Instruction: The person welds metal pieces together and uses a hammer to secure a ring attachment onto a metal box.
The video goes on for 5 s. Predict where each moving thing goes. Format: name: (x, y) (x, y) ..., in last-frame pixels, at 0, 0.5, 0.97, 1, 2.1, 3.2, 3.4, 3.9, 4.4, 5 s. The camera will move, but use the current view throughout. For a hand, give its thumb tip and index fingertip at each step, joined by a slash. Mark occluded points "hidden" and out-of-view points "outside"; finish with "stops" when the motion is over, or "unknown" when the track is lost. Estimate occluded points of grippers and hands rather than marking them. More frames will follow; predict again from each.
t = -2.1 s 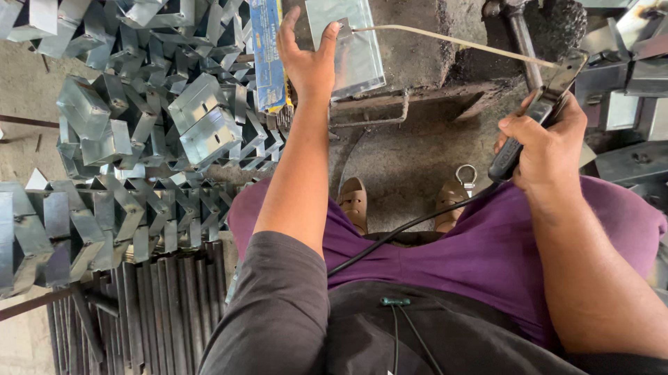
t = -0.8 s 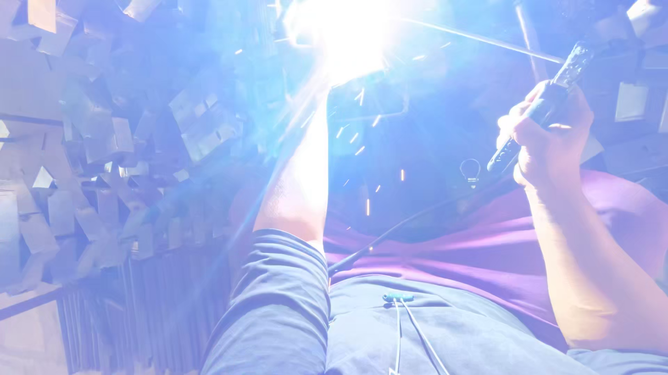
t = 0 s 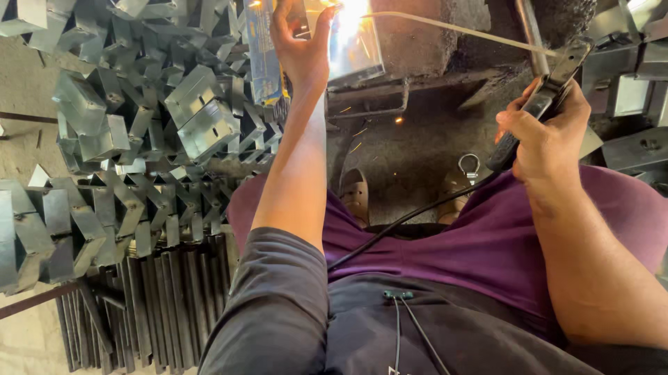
welding electrode holder with rod: (539, 104) (543, 99) (535, 100) (535, 101) (562, 119) (592, 124) (573, 111) (548, 108) (540, 108) (532, 107)
galvanized metal box: (349, 35) (346, 34) (348, 35) (348, 35) (324, 28) (368, 30) (362, 41) (357, 34) (360, 27) (359, 21)
left hand: (330, 16)/outside (325, 12)/outside (326, 16)/outside (327, 16)/outside (323, 52)/(303, 50) (338, 70)/(312, 16) (327, 91)/(300, 16) (313, 92)/(295, 21) (312, 83)/(296, 14) (314, 82)/(298, 12)
right hand: (506, 111)/(528, 97) (514, 106)/(534, 93) (502, 113)/(523, 99) (502, 113)/(523, 98) (582, 95)/(572, 90) (601, 92)/(620, 80) (540, 104)/(569, 91) (515, 112)/(546, 81) (507, 118)/(536, 93) (502, 115)/(530, 95)

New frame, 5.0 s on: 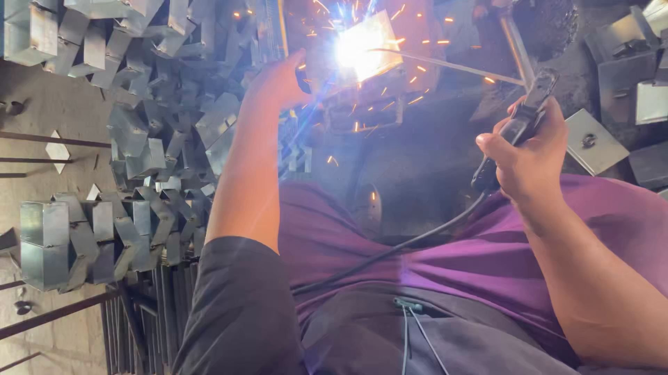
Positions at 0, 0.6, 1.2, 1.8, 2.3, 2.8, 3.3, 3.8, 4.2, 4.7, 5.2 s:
welding electrode holder with rod: (516, 129) (520, 136) (521, 138) (513, 136) (277, 250) (256, 258) (220, 255) (215, 251) (212, 250) (219, 247) (238, 252)
left hand: (317, 109)/(302, 47) (315, 112)/(297, 48) (312, 105)/(300, 48) (316, 110)/(297, 48) (396, 169)/(390, 141) (415, 185)/(417, 177) (413, 191)/(421, 181) (412, 192)/(422, 175) (413, 193)/(425, 170) (415, 193)/(426, 163) (421, 188)/(427, 154)
right hand: (487, 137)/(513, 117) (494, 131)/(516, 112) (499, 129)/(522, 113) (507, 122)/(524, 103) (461, 178)/(522, 119) (331, 244)/(324, 197) (320, 232)/(306, 189) (320, 227)/(308, 184) (319, 226)/(301, 186) (324, 225)/(306, 185) (315, 227)/(301, 195)

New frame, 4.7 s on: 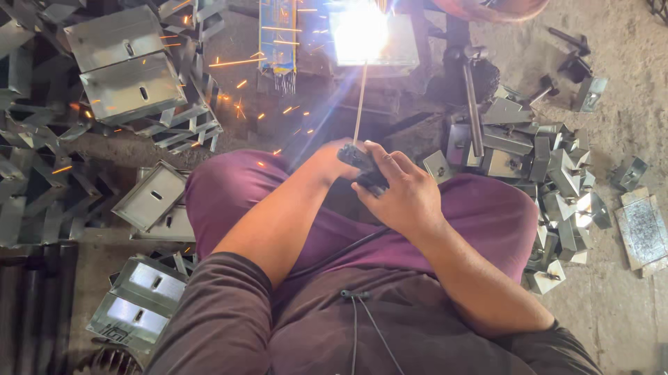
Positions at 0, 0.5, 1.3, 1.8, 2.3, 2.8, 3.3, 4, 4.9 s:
welding electrode holder with rod: (364, 169) (379, 178) (595, 208) (551, 254) (544, 258) (544, 258) hidden hidden hidden
galvanized metal box: (374, 42) (374, 42) (377, 43) (397, 59) (539, 152) (582, 246) hidden hidden hidden
galvanized metal box: (134, 89) (134, 89) (134, 89) (134, 89) (134, 89) (134, 89) (134, 89) (112, 114) (380, 100)
left hand: (385, 179)/(387, 159) (375, 180)/(375, 155) (348, 82)/(341, 7) (368, 85)/(374, 13) (566, 175)/(613, 137) (361, 163)/(365, 134) (194, 194)/(203, 207) (148, 148)/(138, 140) (346, 125)/(353, 112)
right hand: (357, 187)/(367, 142) (359, 185)/(386, 144) (589, 204)/(568, 196) (498, 247)/(489, 251) (492, 252)/(484, 258) (531, 246)/(527, 249) (462, 149)/(478, 130) (422, 134)/(429, 121) (427, 127)/(429, 118)

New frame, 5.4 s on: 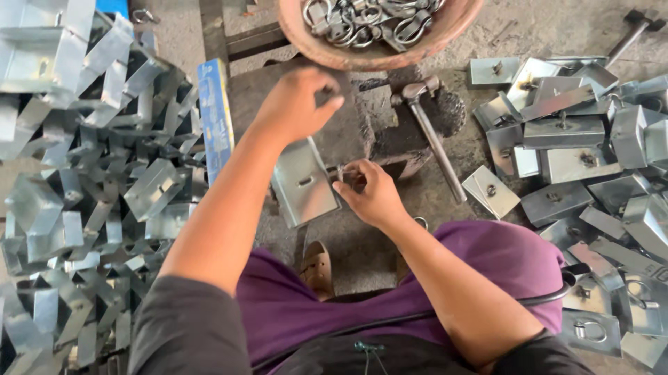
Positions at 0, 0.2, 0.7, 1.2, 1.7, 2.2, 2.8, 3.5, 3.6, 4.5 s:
galvanized metal box: (303, 181) (303, 181) (303, 181) (303, 181) (303, 181) (303, 181) (303, 181) (303, 181) (303, 181) (314, 191)
metal ring attachment: hidden hidden (353, 18) (315, 149) (275, 154) (285, 158) (290, 149) (306, 153) (308, 154) (311, 174)
steel-handled hammer: (433, 141) (433, 141) (433, 141) (433, 141) (414, 118) (355, 145) (362, 186) (374, 214) (323, 212) (372, 170)
left hand: (338, 103)/(332, 89) (379, 43)/(371, 27) (370, 29)/(357, 24) (307, 121)/(313, 121) (266, 134)/(266, 130) (280, 139)/(277, 136) (283, 131)/(280, 129) (292, 140)/(284, 129) (294, 141)/(287, 134) (296, 161)/(289, 148)
right hand: (336, 186)/(348, 173) (341, 183)/(351, 166) (354, 171)/(363, 154) (355, 157)/(369, 133) (420, 150)/(432, 132) (368, 182)/(374, 192) (333, 237)/(344, 216) (358, 238)/(366, 220) (346, 234)/(355, 228) (385, 198)/(403, 180)

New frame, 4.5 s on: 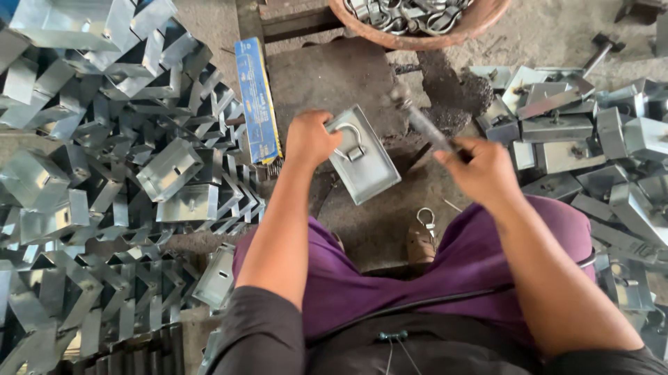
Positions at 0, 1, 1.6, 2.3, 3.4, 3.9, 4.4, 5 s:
welding electrode holder with rod: hidden hidden (631, 235) (494, 145) (458, 150) (454, 152) stops
galvanized metal box: (361, 155) (327, 115) (321, 103) (313, 102) (320, 108) stops
metal ring attachment: (350, 143) (323, 101) (315, 93) (309, 94) (310, 93) (311, 93) (312, 93) hidden
steel-handled hammer: (428, 128) (448, 106) stops
left hand: (336, 129)/(329, 117) (324, 98)/(319, 94) (315, 90)/(309, 85) (306, 92)/(304, 87) (305, 92)/(300, 88) stops
right hand: (437, 157)/(449, 143) (570, 158)/(584, 142) (641, 222)/(629, 215) (475, 153)/(494, 127) (432, 156)/(453, 142) (426, 159)/(448, 147) stops

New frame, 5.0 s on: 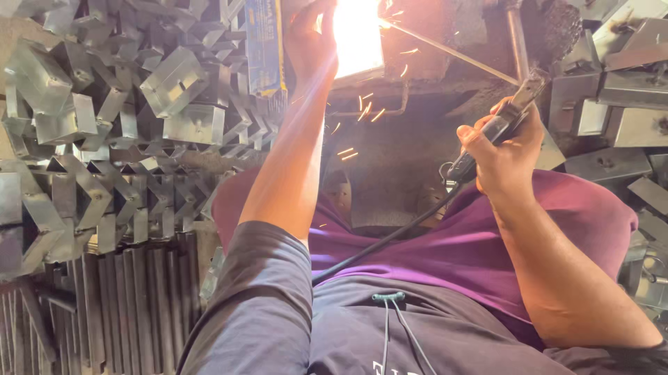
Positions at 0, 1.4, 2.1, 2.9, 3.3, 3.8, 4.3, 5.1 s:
welding electrode holder with rod: (499, 125) (501, 122) (506, 126) (551, 119) (540, 115) (566, 131) (594, 131) (515, 131)
galvanized metal box: (352, 34) (354, 33) (352, 34) (336, 31) (336, 31) (352, 46) (362, 18) (360, 46)
metal ring attachment: hidden hidden hidden (333, 19) (333, 19) (344, 28) (335, 2) (360, 41)
left hand: (330, 8)/(328, 1) (336, 7)/(331, 4) (338, 5)/(330, 8) (301, 21)/(289, 12) (381, 80)/(310, 55) (311, 101)/(366, 87) (335, 73)/(332, 53) (319, 101)/(304, 20)
right hand: (466, 129)/(496, 111) (465, 125)/(498, 107) (480, 119)/(509, 104) (569, 89)/(570, 92) (550, 87)/(550, 91) (586, 97)/(583, 101) (616, 99)/(630, 100) (488, 132)/(513, 109)

